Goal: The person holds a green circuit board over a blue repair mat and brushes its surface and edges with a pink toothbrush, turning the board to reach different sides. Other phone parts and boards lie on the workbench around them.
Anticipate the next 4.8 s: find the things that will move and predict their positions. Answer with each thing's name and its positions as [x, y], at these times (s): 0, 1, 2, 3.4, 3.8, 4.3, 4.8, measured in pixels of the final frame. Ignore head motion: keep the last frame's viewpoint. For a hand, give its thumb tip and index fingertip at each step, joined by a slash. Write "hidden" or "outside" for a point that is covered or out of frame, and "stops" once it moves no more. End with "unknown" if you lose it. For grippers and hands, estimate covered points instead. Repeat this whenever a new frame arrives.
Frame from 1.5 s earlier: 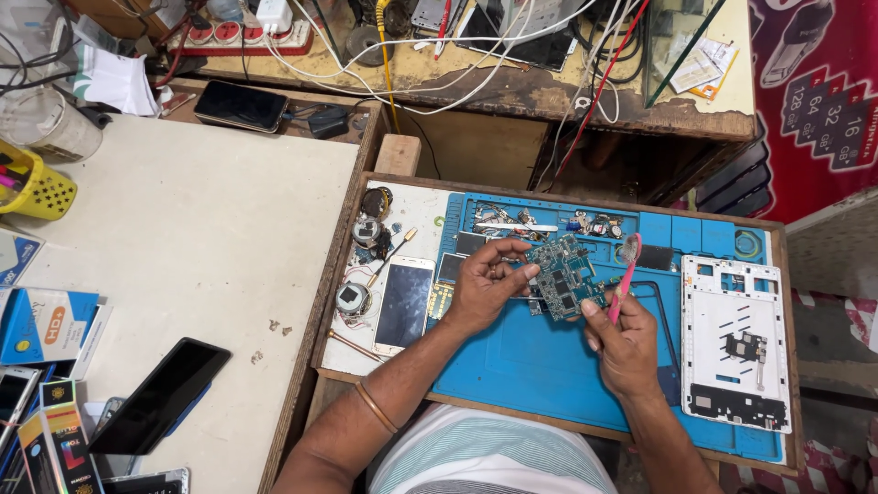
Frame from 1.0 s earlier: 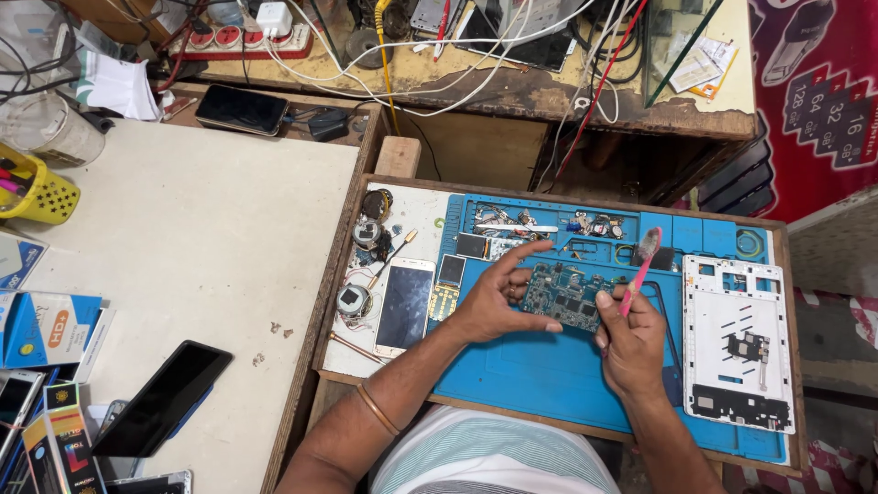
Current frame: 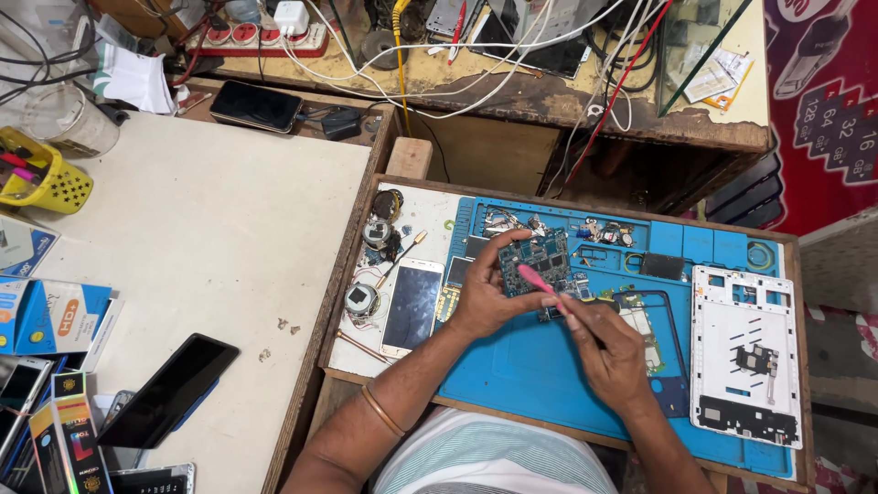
green circuit board: [535, 265] [537, 270] [552, 300] [566, 290] stops
pink toothbrush: [551, 292] [562, 287] [618, 292] [609, 306] stops
left hand: [547, 301]/[529, 235] [533, 301]/[533, 239] [538, 335]/[552, 264] [530, 275]/[526, 261] [530, 275]/[530, 249] [532, 274]/[540, 256] [532, 277]/[539, 257]
right hand: [570, 321]/[563, 295] [577, 314]/[574, 289] [592, 322]/[591, 299] [567, 332]/[594, 280] stops

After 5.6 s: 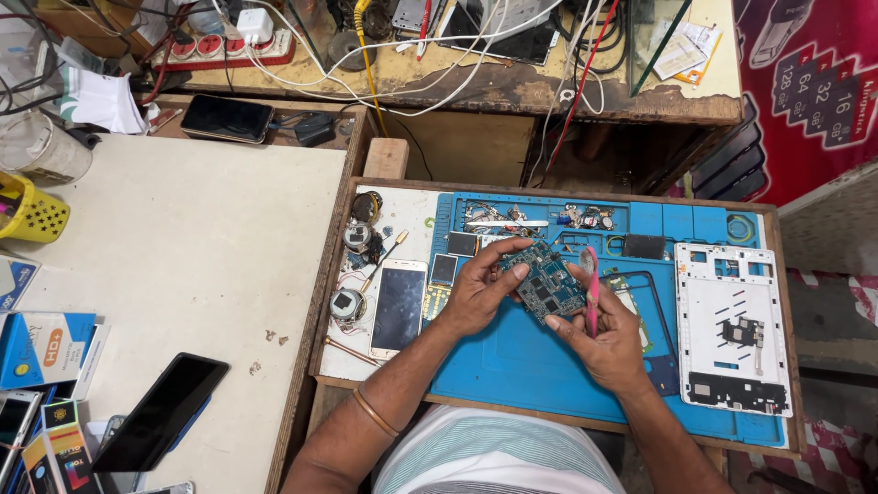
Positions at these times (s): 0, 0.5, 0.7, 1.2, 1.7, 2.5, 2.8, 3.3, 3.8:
green circuit board: [546, 283] [564, 268] [561, 273] [560, 277] [561, 280] [558, 278] [558, 279] [558, 277] [564, 274]
pink toothbrush: [593, 292] [625, 271] [619, 274] [619, 276] [622, 290] [618, 285] [616, 284] [618, 283] [635, 278]
left hand: [523, 270]/[532, 244] [523, 288]/[528, 251] [522, 296]/[529, 268] [517, 291]/[522, 274] [514, 274]/[517, 258] [515, 269]/[525, 252] [514, 267]/[525, 247] [519, 266]/[525, 244] [532, 285]/[525, 259]
right hand: [553, 323]/[571, 269] [577, 306]/[597, 256] [573, 307]/[594, 258] [571, 309]/[596, 266] [570, 316]/[594, 280] [567, 312]/[588, 276] [567, 312]/[586, 274] [568, 308]/[585, 269] [584, 300]/[602, 261]

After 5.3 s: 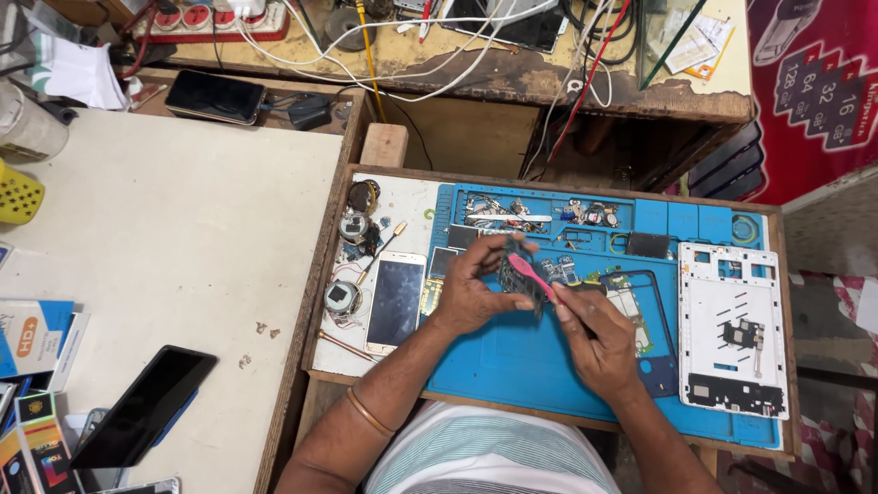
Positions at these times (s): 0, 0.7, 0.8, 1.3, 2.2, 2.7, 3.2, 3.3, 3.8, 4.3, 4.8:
green circuit board: [521, 279] [499, 264] [504, 269] [514, 283] [465, 243] [468, 243] [488, 260] [491, 264] [512, 281] [520, 286] [511, 264]
pink toothbrush: [547, 290] [545, 278] [551, 277] [552, 278] [510, 301] [512, 299] [508, 303] [509, 303] [529, 290] [545, 281] [543, 273]
left hand: [531, 309]/[520, 240] [466, 230]/[521, 232] [476, 235]/[529, 241] [488, 249]/[546, 265] [424, 218]/[491, 211] [427, 221]/[490, 211] [447, 231]/[507, 213] [453, 232]/[508, 212] [479, 257]/[526, 235] [499, 286]/[522, 229] [497, 279]/[504, 223]
right hand: [561, 309]/[557, 283] [560, 302]/[559, 278] [566, 299]/[567, 275] [562, 302]/[563, 276] [530, 325]/[522, 300] [531, 321]/[524, 297] [527, 326]/[521, 301] [529, 324]/[524, 300] [540, 313]/[540, 288] [551, 305]/[552, 277] [553, 302]/[555, 276]

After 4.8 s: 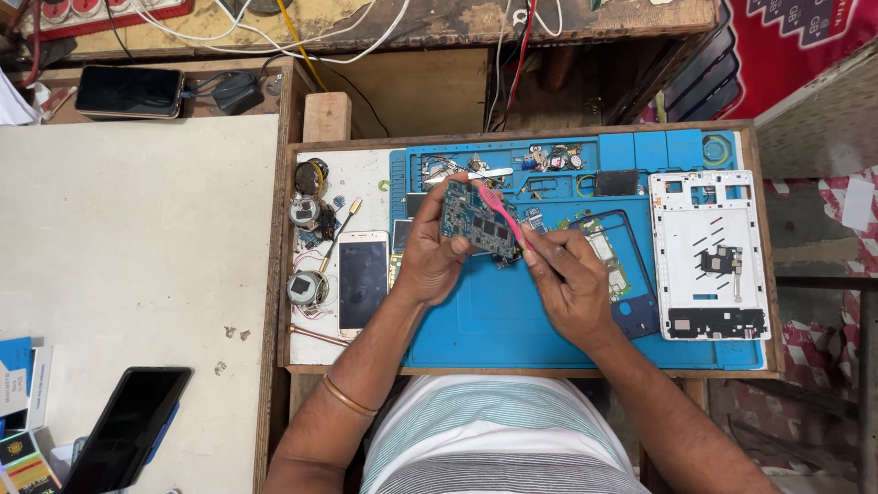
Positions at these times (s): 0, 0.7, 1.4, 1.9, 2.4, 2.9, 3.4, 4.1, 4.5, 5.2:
green circuit board: [479, 222] [445, 196] [453, 213] [453, 213] [455, 214] [451, 189] [470, 197] [482, 227] [490, 240] [439, 199]
pink toothbrush: [513, 226] [512, 228] [520, 222] [513, 234] [511, 235] [503, 261] [503, 250] [506, 251] [518, 232] [512, 231]
left hand: [464, 241]/[467, 179] [422, 214]/[417, 163] [411, 219]/[450, 172] [411, 215]/[451, 176] [420, 218]/[449, 173] [447, 224]/[417, 166] [483, 244]/[441, 177] [471, 249]/[471, 182] [473, 254]/[488, 188] [394, 194]/[433, 158]
right hand: [528, 254]/[526, 227] [523, 259]/[520, 231] [534, 255]/[530, 227] [529, 264]/[524, 235] [527, 266]/[521, 238] [520, 278]/[514, 254] [520, 273]/[516, 246] [522, 275]/[517, 250] [530, 259]/[526, 231] [528, 258]/[524, 229]

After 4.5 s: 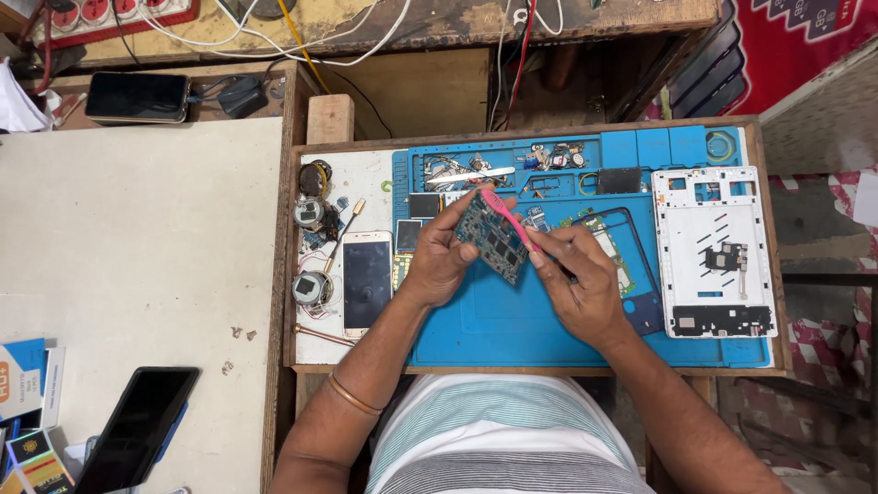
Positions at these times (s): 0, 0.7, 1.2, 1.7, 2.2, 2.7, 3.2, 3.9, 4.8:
green circuit board: [492, 239] [442, 199] [484, 207] [523, 224] [522, 226] [524, 227] [524, 227] [516, 240] [479, 210]
pink toothbrush: [520, 231] [514, 230] [553, 197] [573, 198] [581, 197] [586, 195] [583, 196] [575, 199] [528, 208]
left hand: [475, 253]/[490, 188] [396, 194]/[435, 158] [454, 217]/[462, 169] [496, 249]/[501, 182] [485, 237]/[501, 180] [488, 231]/[503, 177] [497, 252]/[503, 183] [519, 284]/[520, 202] [503, 241]/[472, 174]
right hand: [533, 258]/[529, 230] [531, 257]/[526, 228] [542, 249]/[546, 212] [539, 264]/[563, 201] [537, 271]/[563, 209] [538, 270]/[566, 209] [541, 268]/[566, 207] [539, 276]/[558, 210] [545, 248]/[543, 216]

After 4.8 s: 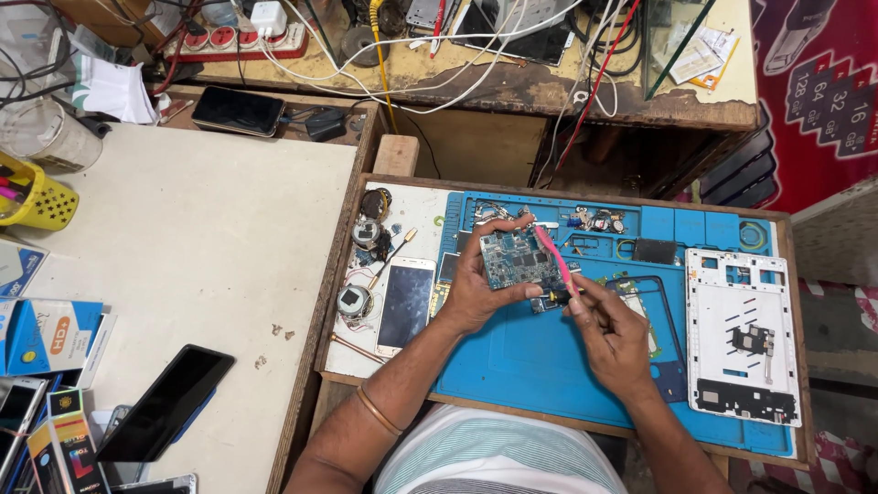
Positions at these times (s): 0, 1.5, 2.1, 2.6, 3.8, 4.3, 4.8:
green circuit board: [519, 259] [516, 270] [491, 251] [510, 282] [495, 254] [490, 252] [489, 248]
pink toothbrush: [561, 266] [536, 289] [528, 296] [540, 284] [522, 292] stops
left hand: [537, 292]/[517, 226] [496, 260]/[521, 219] [454, 234]/[497, 201] [479, 251]/[534, 234] [478, 261]/[500, 219] [460, 247]/[494, 221] [457, 247]/[491, 221]
right hand: [574, 307]/[574, 277] [555, 324]/[553, 294] [547, 328]/[543, 299] [554, 318]/[557, 288] [538, 334]/[539, 299] stops

